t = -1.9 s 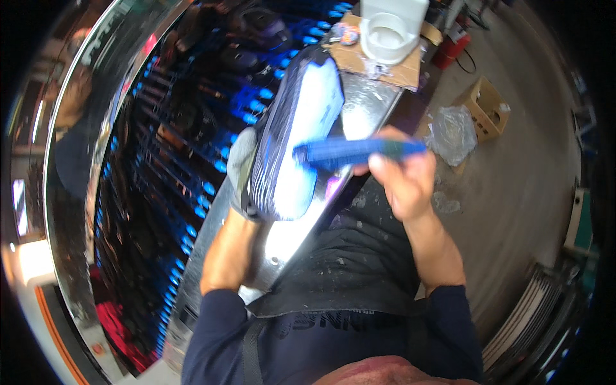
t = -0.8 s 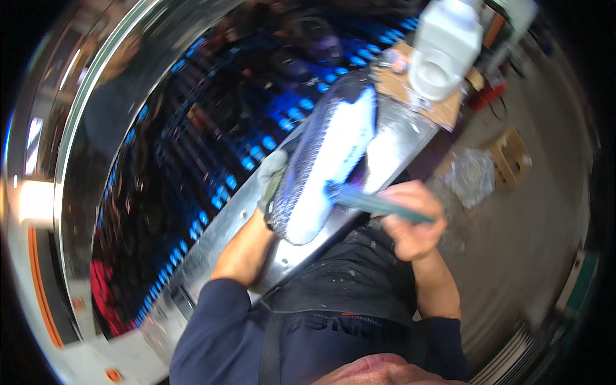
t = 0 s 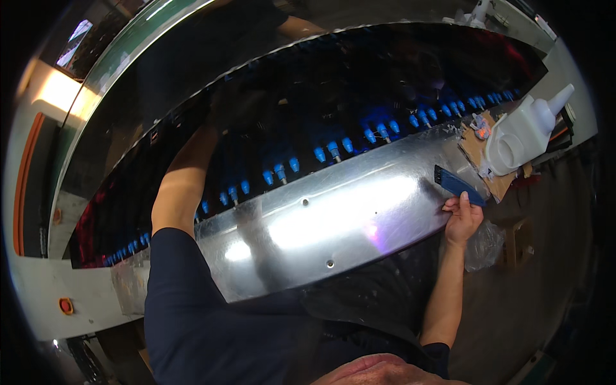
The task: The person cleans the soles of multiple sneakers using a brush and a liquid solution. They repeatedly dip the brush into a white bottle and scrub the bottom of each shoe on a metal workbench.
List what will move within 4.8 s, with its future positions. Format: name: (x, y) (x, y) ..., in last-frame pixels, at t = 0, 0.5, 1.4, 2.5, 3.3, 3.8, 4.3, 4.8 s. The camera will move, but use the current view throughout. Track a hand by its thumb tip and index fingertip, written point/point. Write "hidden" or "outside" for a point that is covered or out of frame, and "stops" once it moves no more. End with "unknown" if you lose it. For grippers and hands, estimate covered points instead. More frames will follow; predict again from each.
blue-handled brush: (458, 186) (458, 188) (452, 188) (490, 199) (490, 139) (521, 155) (521, 157) (500, 183)
black knit sneaker with white underside: hidden hidden (377, 105) (411, 157) (379, 197) (431, 153) (407, 189) (394, 190)
left hand: (259, 92)/(251, 84) (280, 84)/(263, 59) (355, 106)/(367, 92) (423, 185)/(432, 121) (390, 228)/(407, 184) (445, 201)/(448, 110) (399, 233)/(416, 158) (357, 201)/(372, 174)
right hand: (465, 193)/(458, 193) (465, 194)/(458, 194) (456, 195)/(449, 195) (492, 203)/(487, 203) (495, 144)/(489, 145) (520, 157)/(523, 161) (524, 156)/(523, 163) (506, 188)/(500, 186)

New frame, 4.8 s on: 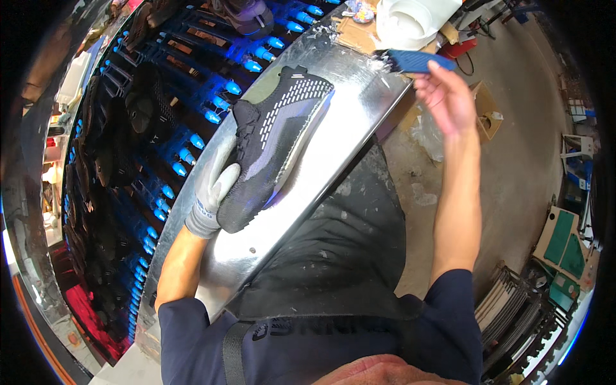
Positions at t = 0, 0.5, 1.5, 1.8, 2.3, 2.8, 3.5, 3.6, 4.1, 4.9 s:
blue-handled brush: (416, 62) (373, 111) (350, 146) (337, 185) (359, 162) (365, 160) (401, 169) (423, 138) (436, 118) (473, 134)
black knit sneaker with white underside: (273, 144) (267, 146) (270, 144) (274, 139) (295, 122) (298, 121) (315, 116) (322, 108) (337, 102) (369, 99)
left hand: (241, 180)/(233, 147) (225, 175)/(227, 146) (235, 174)/(230, 141) (247, 166)/(242, 130) (287, 168)/(276, 125) (286, 170)/(277, 125) (322, 149)/(307, 91) (331, 143)/(323, 79) (338, 142)/(353, 76) (358, 128)/(391, 52)
right hand: (427, 64)/(417, 65) (382, 116)/(373, 110) (354, 155)/(353, 135) (345, 189)/(344, 170) (369, 168)/(364, 156) (371, 171)/(371, 157) (404, 190)/(400, 171) (431, 162)/(422, 145) (448, 132)/(439, 123) (476, 156)/(483, 131)

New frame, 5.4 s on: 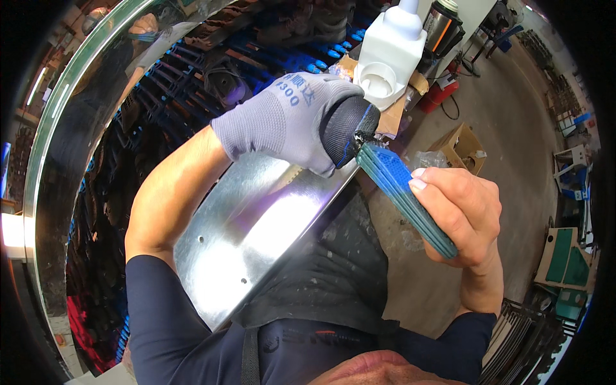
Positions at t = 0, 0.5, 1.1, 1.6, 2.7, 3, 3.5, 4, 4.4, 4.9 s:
blue-handled brush: (402, 195) (408, 174) (432, 110) (392, 76) (385, 131) (386, 137) (377, 157) (363, 176) (383, 146) (363, 191)
black knit sneaker with white underside: (348, 128) (363, 110) (296, 95) (267, 150) (285, 185) (287, 185) (289, 186) (289, 183) (293, 183) (293, 178)
left hand: (325, 164)/(359, 99) (334, 148)/(377, 102) (299, 143)/(293, 98) (244, 169)/(259, 130) (254, 194)/(278, 160) (252, 200)/(276, 165) (252, 195)/(276, 163) (255, 190)/(278, 160) (259, 190)/(283, 159) (257, 187)/(281, 153)
right hand: (412, 202)/(419, 182) (423, 174)/(425, 160) (436, 112)/(432, 111) (392, 79)/(396, 77) (402, 131)/(389, 126) (393, 145)/(383, 139) (380, 167)/(380, 155) (369, 185)/(368, 171) (390, 153)/(384, 147) (363, 198)/(369, 182)

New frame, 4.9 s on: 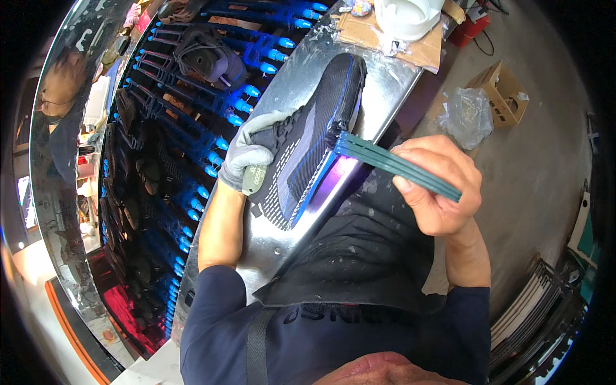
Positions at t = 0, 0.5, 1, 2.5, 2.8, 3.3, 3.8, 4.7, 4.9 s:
blue-handled brush: (395, 165) (354, 205) (388, 139) (409, 160) (415, 169) (438, 177) (425, 156) (430, 156) (437, 163)
black knit sneaker with white underside: (308, 142) (307, 140) (310, 134) (301, 113) (299, 109) (297, 85) (293, 62) (305, 49) (309, 53)
left hand: (265, 162)/(290, 114) (274, 152)/(295, 107) (278, 131)/(297, 98) (269, 104)/(276, 66) (258, 85)/(272, 57) (256, 64)/(275, 40) (239, 34)/(284, 30) (294, 99)/(277, 32) (253, 52)/(283, 34)
right hand: (395, 171)/(401, 153) (368, 209)/(364, 188) (396, 153)/(392, 133) (420, 175)/(416, 152) (426, 188)/(422, 161) (458, 182)/(453, 154) (448, 162)/(444, 150) (444, 152)/(444, 143) (447, 159)/(452, 144)

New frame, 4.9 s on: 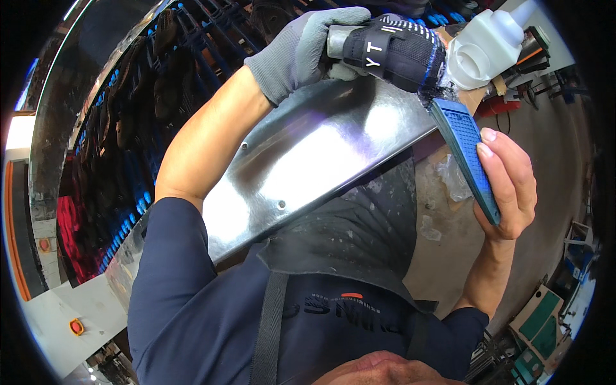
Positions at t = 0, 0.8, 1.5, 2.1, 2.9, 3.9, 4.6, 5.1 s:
blue-handled brush: (465, 156) (433, 162) (396, 147) (429, 104) (413, 104) (408, 90) (413, 90) (427, 91)
black knit sneaker with white underside: (395, 53) (365, 82) (346, 106) (258, 102) hidden hidden hidden hidden
left hand: (361, 29)/(381, 31) (336, 46)/(381, 59) (325, 96)/(355, 98) (206, 94)/(240, 73) (211, 38)/(200, 24) (424, 309)/(442, 286) (387, 210)/(393, 191) (388, 218)/(392, 200)
right hand: (469, 159)/(481, 142) (448, 168)/(443, 148) (410, 156)/(408, 143) (440, 114)/(429, 109) (424, 112)/(417, 109) (412, 93)/(404, 98) (419, 91)/(412, 95) (433, 92)/(425, 97)

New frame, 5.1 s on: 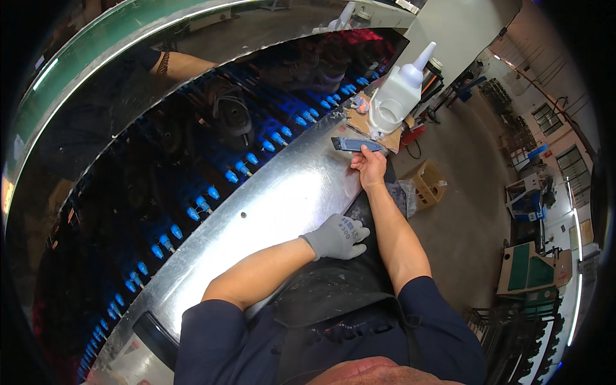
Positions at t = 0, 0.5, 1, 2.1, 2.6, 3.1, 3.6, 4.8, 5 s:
left hand: (363, 249)/(358, 237) (363, 247)/(361, 232) (364, 242)/(365, 229) (362, 246)/(362, 231) (364, 243)/(366, 226) (365, 242)/(364, 230) (365, 241)/(365, 228) stops

